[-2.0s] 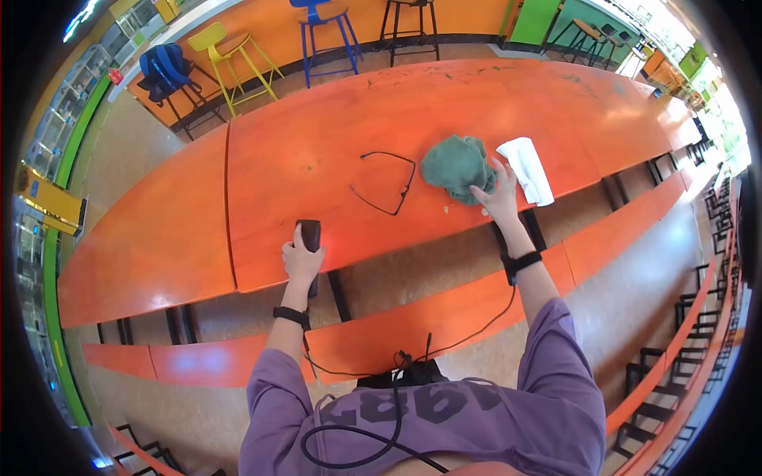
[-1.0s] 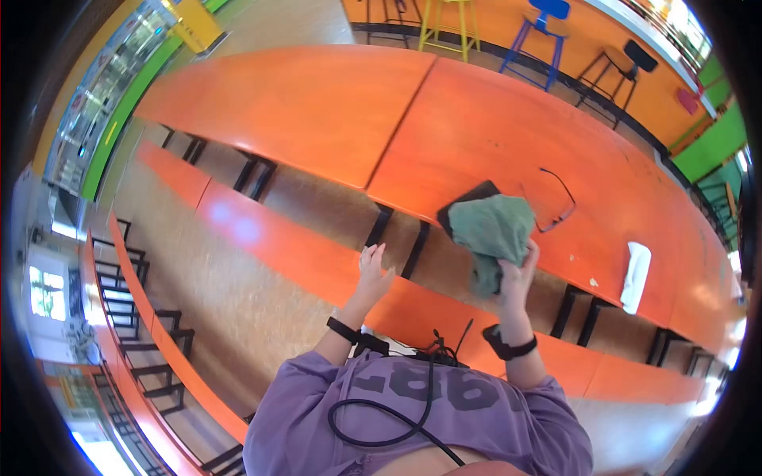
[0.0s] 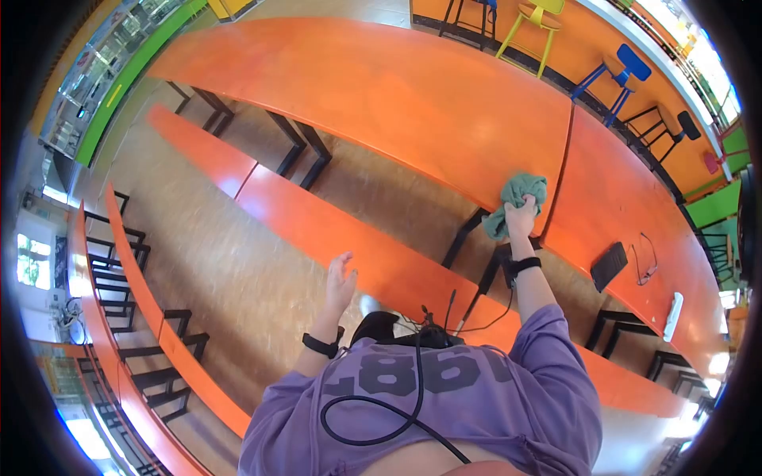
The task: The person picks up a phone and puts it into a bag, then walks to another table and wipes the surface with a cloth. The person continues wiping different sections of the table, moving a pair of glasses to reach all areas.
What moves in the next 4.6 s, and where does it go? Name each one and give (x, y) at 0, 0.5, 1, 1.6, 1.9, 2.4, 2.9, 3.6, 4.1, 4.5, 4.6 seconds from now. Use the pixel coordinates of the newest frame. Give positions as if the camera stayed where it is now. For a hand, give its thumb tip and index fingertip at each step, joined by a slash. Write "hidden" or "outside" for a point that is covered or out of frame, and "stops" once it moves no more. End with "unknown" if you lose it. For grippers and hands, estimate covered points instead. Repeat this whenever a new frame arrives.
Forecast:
green cloth: (519, 200) (516, 198) (485, 182) (527, 208) (485, 175) (410, 140) (530, 197) (521, 201) stops
left hand: (354, 273)/(347, 255) (347, 133)/(347, 118) (373, 113)/(356, 104) unknown
right hand: (509, 204)/(525, 196) (503, 188)/(525, 200) (471, 178)/(504, 185) (519, 206)/(549, 210) (474, 177)/(506, 172) (414, 150)/(430, 138) (522, 192)/(548, 204) (558, 210)/(564, 211) (526, 167)/(533, 162) (569, 280)/(581, 285) (578, 283)/(591, 290)

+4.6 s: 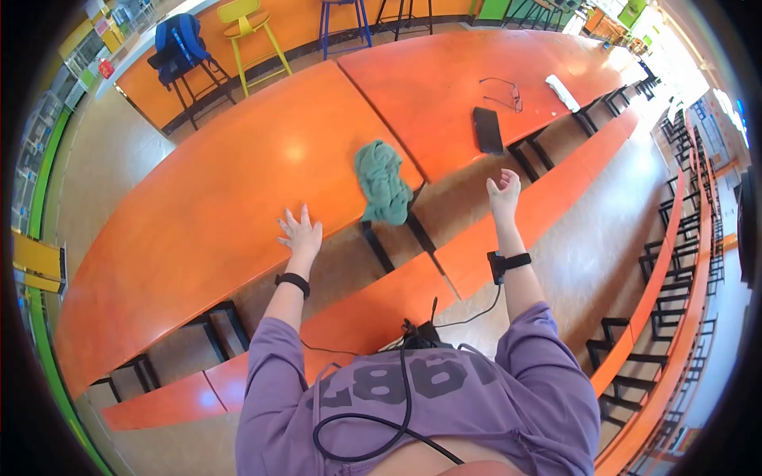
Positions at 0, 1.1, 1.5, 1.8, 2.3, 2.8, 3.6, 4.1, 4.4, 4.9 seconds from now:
black phone in a flip case: (487, 131) (472, 160) (395, 263) (363, 319) (378, 351) (395, 347) (406, 373) (397, 402) (390, 389) hidden
left hand: (316, 224)/(301, 207) (436, 213)/(412, 181) (385, 297)/(381, 266) (338, 337)/(361, 310) (346, 349)/(361, 375) (365, 397)/(368, 389) (361, 392)/(357, 388) (357, 390)/(357, 385) (361, 391)/(363, 387) (352, 345)/(362, 334)
right hand: (487, 180)/(501, 170) (478, 206)/(487, 170) (456, 271)/(436, 256) (412, 351)/(423, 319) (408, 370)/(387, 372) (405, 365)/(401, 348) (421, 384)/(417, 368) (408, 414)/(390, 407) (396, 400)/(383, 389) (417, 228)/(418, 198)

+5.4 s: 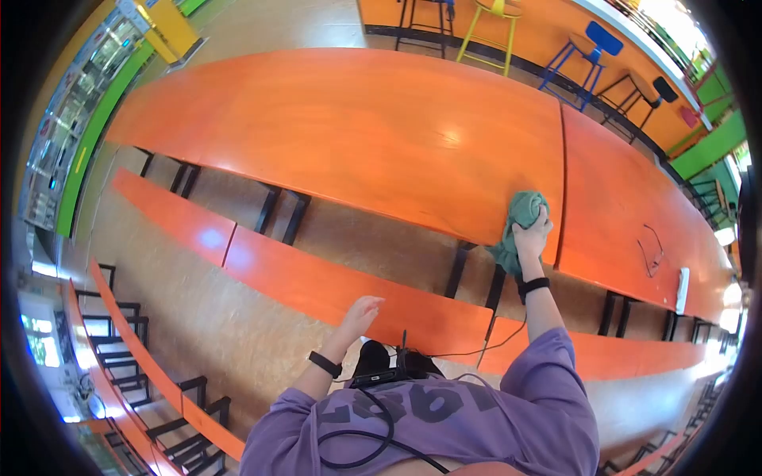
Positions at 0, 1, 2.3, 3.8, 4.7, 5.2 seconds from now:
green cloth: (522, 224) (212, 301) (138, 157) (115, 145) (109, 143) (109, 140)
left hand: (377, 311)/(382, 300) (200, 378)/(201, 371) (92, 279)/(90, 274) (79, 198)/(79, 195) (80, 167)/(80, 165) (94, 137)/(95, 136)
right hand: (514, 224)/(541, 204) (203, 307)/(203, 276) (135, 152)/(138, 141) (113, 143)/(115, 136) (107, 143)/(107, 138) (106, 139)/(106, 135)

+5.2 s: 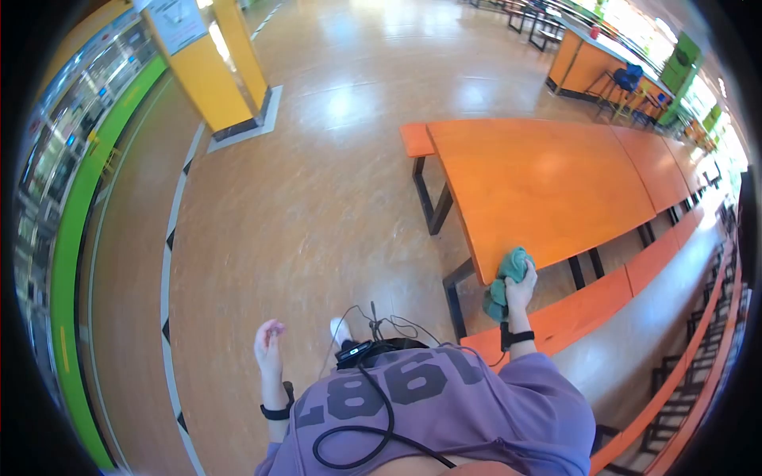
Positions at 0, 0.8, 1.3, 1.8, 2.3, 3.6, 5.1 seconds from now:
green cloth: (508, 277) (498, 232) (470, 179) (439, 116) (448, 117) (491, 48) (602, 66)
left hand: (272, 329)/(273, 321) (409, 125)/(420, 121) (406, 109)/(415, 108) (342, 67)/(349, 64) (344, 50)/(349, 48) (484, 39)/(488, 40) (583, 52)/(586, 53)
right hand: (510, 280)/(528, 260) (489, 235)/(509, 223) (459, 184)/(476, 173) (441, 117)/(455, 109) (456, 111)/(472, 114) (487, 47)/(499, 49) (600, 67)/(606, 66)

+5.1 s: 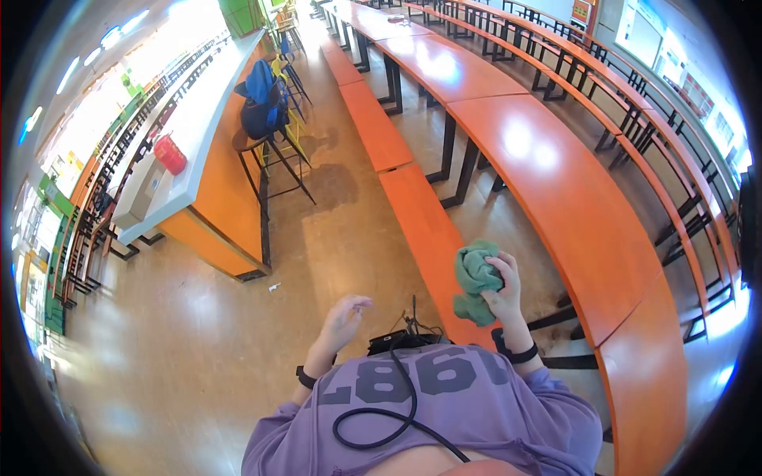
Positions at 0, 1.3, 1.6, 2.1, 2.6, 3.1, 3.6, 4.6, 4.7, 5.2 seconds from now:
green cloth: (477, 278) (374, 81) (352, 73) (352, 56) (344, 41) (328, 29) (339, 25) (350, 24) (352, 24) (375, 28)
left hand: (359, 312)/(368, 303) (323, 99)/(328, 95) (312, 87)/(317, 83) (330, 54)/(333, 51) (325, 42)/(328, 39) (312, 29)/(315, 27) (318, 27)/(321, 26) (345, 24)/(350, 22) (351, 26)/(356, 24) (373, 32)/(377, 30)
right hand: (483, 288)/(487, 261) (377, 86)/(379, 74) (355, 76)/(357, 66) (354, 56)/(359, 50) (345, 42)/(348, 37) (328, 29)/(333, 25) (340, 26)/(343, 21) (348, 24)/(354, 20) (350, 24)/(355, 20) (374, 30)/(378, 26)

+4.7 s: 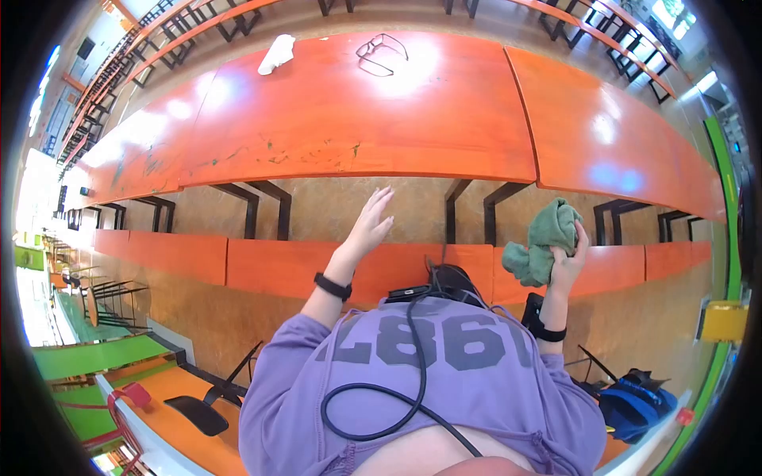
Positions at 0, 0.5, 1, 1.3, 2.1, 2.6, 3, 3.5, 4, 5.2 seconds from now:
green cloth: (547, 239) (495, 155) (488, 137) (483, 118) (482, 126) (476, 152) (470, 141) (464, 148) (461, 125) (459, 134)
left hand: (390, 220)/(392, 193) (419, 154)/(416, 136) (423, 146)/(420, 129) stops
right hand: (553, 247)/(574, 223) (497, 161)/(498, 140) (482, 142)/(478, 123) (474, 116)/(473, 100) (475, 120)/(469, 113) (468, 168)/(461, 151) (456, 145)/(456, 129) (453, 168)/(445, 153) (448, 127)/(445, 113) (446, 144)/(442, 133)

